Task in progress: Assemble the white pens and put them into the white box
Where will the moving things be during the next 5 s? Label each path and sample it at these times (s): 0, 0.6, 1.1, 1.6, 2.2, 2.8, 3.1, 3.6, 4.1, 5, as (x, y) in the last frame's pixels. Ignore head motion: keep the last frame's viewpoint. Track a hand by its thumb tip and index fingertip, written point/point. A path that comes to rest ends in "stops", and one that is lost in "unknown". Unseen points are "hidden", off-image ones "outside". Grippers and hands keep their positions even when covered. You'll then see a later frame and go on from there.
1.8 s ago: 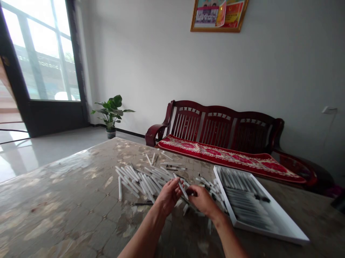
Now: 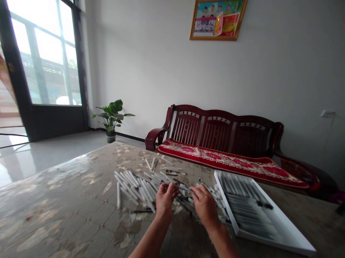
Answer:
white pen: (178, 186) (183, 188) (184, 191) (188, 186) (244, 190) hidden hidden hidden hidden hidden
left hand: (175, 181)/(172, 186) (179, 184)/(176, 185) (180, 185)/(177, 185) (181, 184)/(180, 183) (182, 188)/(180, 188) (180, 186)/(178, 186) (168, 182)/(167, 182) (165, 182)/(165, 181) (161, 181)/(162, 181) (165, 182)/(169, 185)
right hand: (195, 193)/(188, 189) (191, 193)/(187, 194) (188, 197)/(188, 200) (193, 194)/(191, 196) (247, 194)/(243, 193) (252, 197)/(245, 199) (237, 187)/(230, 186) (183, 198)/(183, 196) (179, 196)/(177, 194) (191, 202)/(188, 198)

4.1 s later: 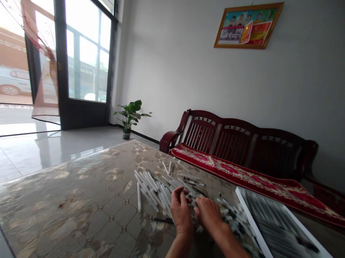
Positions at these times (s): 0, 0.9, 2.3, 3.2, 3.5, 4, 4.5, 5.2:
white pen: hidden hidden (208, 212) (198, 200) (196, 199) (198, 199) (202, 199) (207, 204)
left hand: (183, 190)/(183, 189) (187, 191)/(190, 195) (214, 207)/(210, 213) (197, 194)/(195, 198) (199, 195)/(197, 199) (199, 197)/(198, 199) (205, 197)/(200, 199) (211, 201)/(204, 202)
right hand: (199, 209)/(196, 206) (212, 219)/(209, 213) (216, 210)/(216, 196) (212, 209)/(209, 208) (214, 203)/(213, 203) (214, 203)/(212, 201) (215, 203)/(212, 205) (219, 203)/(214, 214)

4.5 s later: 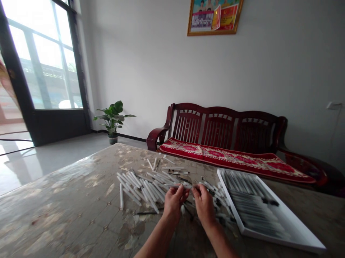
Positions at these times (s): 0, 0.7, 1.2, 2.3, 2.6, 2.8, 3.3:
white pen: (182, 186) (186, 189) (188, 190) (185, 196) (171, 182) (172, 182) (183, 185)
left hand: (184, 184)/(181, 187) (188, 186)/(184, 188) (188, 187)/(184, 189) (183, 182)/(184, 188) (171, 177)/(173, 178) (171, 179)/(170, 179) (179, 180)/(176, 182)
right hand: (192, 187)/(192, 189) (197, 186)/(194, 196) (195, 186)/(194, 196) (185, 191)/(186, 199) (183, 212)/(181, 209) (187, 199)/(185, 199) (196, 185)/(194, 184)

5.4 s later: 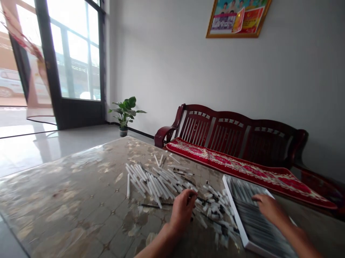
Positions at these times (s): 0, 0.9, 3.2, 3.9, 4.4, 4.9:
pile of white pen barrels: (152, 183) (152, 183) (153, 192) (158, 189) (162, 186) (161, 186)
left hand: (195, 196)/(197, 197) (136, 167)/(132, 161) (141, 250)/(144, 196) (176, 251)/(173, 201) (175, 218)/(176, 192) (165, 214)/(174, 201)
right hand: (257, 200)/(247, 197) (174, 163)/(177, 159) (169, 178)/(170, 175) (187, 220)/(186, 202) (198, 210)/(197, 206) (182, 163)/(183, 158)

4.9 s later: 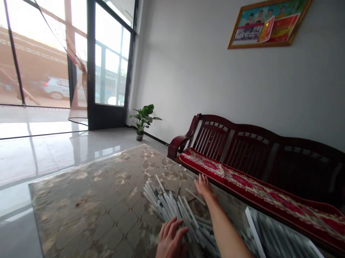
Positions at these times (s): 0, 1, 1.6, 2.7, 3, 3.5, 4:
white pen: hidden hidden (172, 209) (175, 221) (178, 225) (191, 233) (197, 242)
black-tipped pen refill: hidden hidden (180, 192) (206, 235) (210, 253) outside outside
left hand: (177, 243)/(188, 229) (188, 230)/(190, 224) (174, 212)/(174, 203) (172, 214)/(174, 218) (175, 218)/(176, 221) (188, 238)/(192, 236) (192, 246)/(196, 242)
right hand: (197, 181)/(198, 175) (198, 233)/(192, 225) (185, 189)/(179, 189) (206, 235)/(199, 232) (209, 252)/(201, 249) outside/(217, 257) outside

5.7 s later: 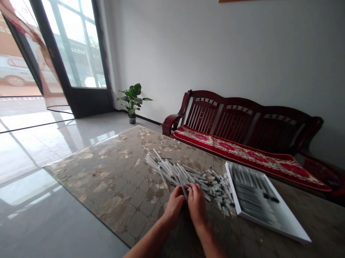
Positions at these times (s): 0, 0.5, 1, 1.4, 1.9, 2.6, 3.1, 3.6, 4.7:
white pen: (183, 188) (180, 190) (177, 186) (179, 186) (179, 187) (186, 189) (193, 190) (191, 198) (192, 190)
left hand: (188, 197)/(188, 190) (178, 182)/(178, 183) (179, 186)/(177, 183) (182, 187)/(179, 185) (183, 186)/(179, 186) (186, 189)/(183, 188) (190, 189)/(194, 193) (191, 189)/(191, 190) (186, 186)/(184, 186)
right hand: (191, 188)/(186, 184) (189, 204)/(183, 200) (195, 192)/(194, 192) (193, 191)/(193, 190) (193, 191)/(192, 190) (195, 190)/(193, 198) (206, 186)/(208, 200) (208, 195)/(203, 193) (204, 197)/(199, 193)

